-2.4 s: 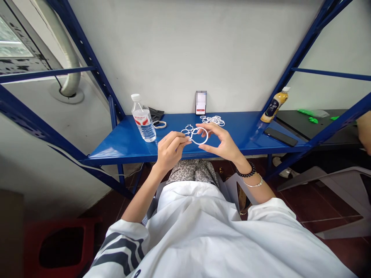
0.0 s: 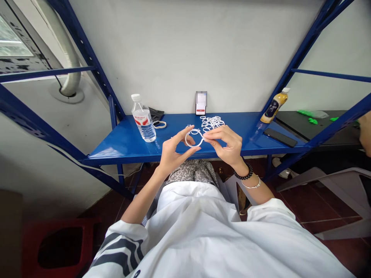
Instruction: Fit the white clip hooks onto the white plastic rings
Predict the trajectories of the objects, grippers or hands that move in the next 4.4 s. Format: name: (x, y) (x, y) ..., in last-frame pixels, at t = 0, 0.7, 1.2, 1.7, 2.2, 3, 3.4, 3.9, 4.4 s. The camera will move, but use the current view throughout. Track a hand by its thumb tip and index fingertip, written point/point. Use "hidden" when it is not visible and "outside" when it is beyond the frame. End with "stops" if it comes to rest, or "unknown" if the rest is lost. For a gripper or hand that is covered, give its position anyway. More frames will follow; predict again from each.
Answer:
left hand: (200, 148)/(196, 126) (202, 149)/(194, 129) (202, 147)/(195, 129) (200, 145)/(194, 128) (199, 145)/(199, 126) (192, 141)/(203, 135) (196, 143)/(200, 128) (191, 136)/(190, 131) (191, 137)/(190, 135)
right hand: (205, 138)/(204, 139) (203, 138)/(202, 136) (205, 137)/(205, 139) (205, 137)/(206, 139) (201, 141)/(200, 141) (200, 144)/(197, 137) (198, 145)/(201, 143) (201, 144)/(203, 143) (201, 144)/(202, 140)

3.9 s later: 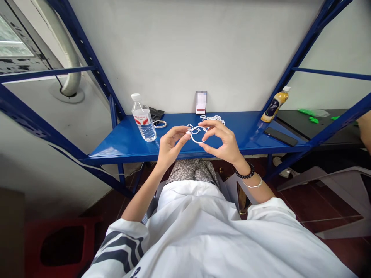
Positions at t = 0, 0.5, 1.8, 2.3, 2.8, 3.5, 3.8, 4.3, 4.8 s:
white plastic ring: (198, 135) (199, 136) (199, 134) (191, 142) (187, 142) (189, 149) (190, 147) (188, 145) (186, 148)
left hand: (191, 135)/(190, 130) (190, 136)/(190, 134) (190, 133)/(192, 134) (191, 131)/(199, 141) unknown
right hand: (201, 143)/(203, 142) (201, 143)/(201, 139) (200, 141)/(200, 143) (192, 148)/(184, 150) (189, 158)/(180, 154) (194, 145)/(192, 142) (196, 144)/(196, 142) (196, 143)/(196, 141) (196, 146)/(192, 143)

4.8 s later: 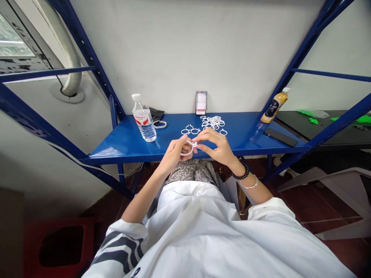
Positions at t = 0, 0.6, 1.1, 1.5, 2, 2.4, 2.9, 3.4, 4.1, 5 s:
white plastic ring: (187, 148) (188, 149) (188, 149) (189, 149) (188, 147) (191, 144) (192, 139) (194, 130) (194, 132) (195, 134)
left hand: (190, 133)/(193, 153) (193, 133)/(195, 154) (193, 133)/(195, 154) (191, 132)/(196, 154) (191, 131)/(196, 153) (192, 134)/(198, 146) (200, 141)/(199, 130) (195, 139)/(190, 121) (196, 140)/(192, 123) (197, 143)/(191, 130)
right hand: (196, 146)/(193, 143) (198, 144)/(195, 146) (199, 143)/(197, 148) (199, 143)/(197, 148) (199, 144)/(195, 146) (197, 140)/(194, 137) (199, 136)/(198, 133) (202, 134)/(202, 130) (203, 134)/(204, 130) (206, 133)/(202, 132)

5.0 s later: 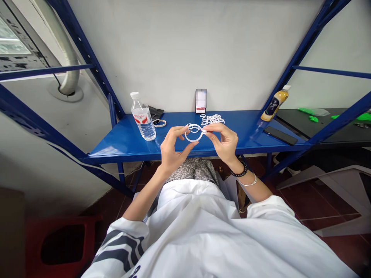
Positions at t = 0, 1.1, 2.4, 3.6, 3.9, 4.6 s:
left hand: (196, 141)/(191, 128) (200, 144)/(192, 129) (192, 139)/(193, 135) (191, 135)/(190, 130) (198, 144)/(192, 124) (200, 146)/(192, 128)

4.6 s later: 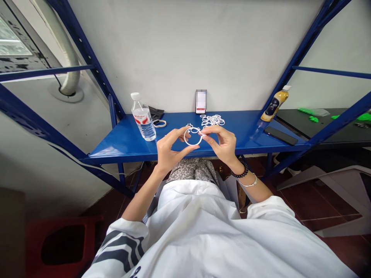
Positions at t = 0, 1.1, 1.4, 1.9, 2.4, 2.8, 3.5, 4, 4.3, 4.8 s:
white plastic ring: (193, 137) (192, 134) (193, 134) (196, 129) (196, 134) (198, 129) (200, 131) (203, 129) (204, 129) (199, 137)
left hand: (200, 147)/(192, 128) (199, 143)/(190, 126) (200, 143)/(191, 126) (202, 144)/(199, 128) (196, 139)/(196, 139) (192, 135)/(192, 134) (191, 136)/(192, 132) (190, 137)/(195, 127) (195, 140)/(198, 127) (201, 142)/(206, 136)
right hand: (202, 136)/(201, 134) (201, 137)/(203, 123) (201, 136)/(202, 123) (198, 137)/(195, 134) (198, 139)/(193, 131) (198, 136)/(198, 124) (196, 140)/(206, 125) (198, 137)/(211, 122) (200, 138)/(212, 122) (196, 143)/(198, 133)

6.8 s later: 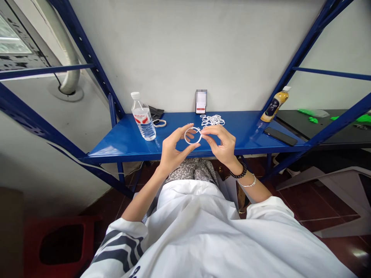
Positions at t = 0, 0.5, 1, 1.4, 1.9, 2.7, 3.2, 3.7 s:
white plastic ring: (192, 136) (191, 137) (212, 125) hidden hidden hidden hidden hidden
white plastic ring: (195, 130) (195, 130) (195, 130) (195, 130) (198, 137) (196, 132) hidden (196, 138)
left hand: (201, 146)/(195, 124) (200, 145)/(194, 128) (191, 144)/(190, 133) (185, 143)/(184, 138) (185, 144)/(184, 137) (192, 137)/(193, 129) (192, 140)/(194, 139) (193, 138)/(198, 133)
right hand: (204, 135)/(200, 135) (201, 134)/(198, 133) (209, 128)/(208, 125) (203, 136)/(201, 127) (195, 140)/(196, 141) (205, 126)/(202, 131) (193, 149)/(191, 129) (193, 144)/(195, 130)

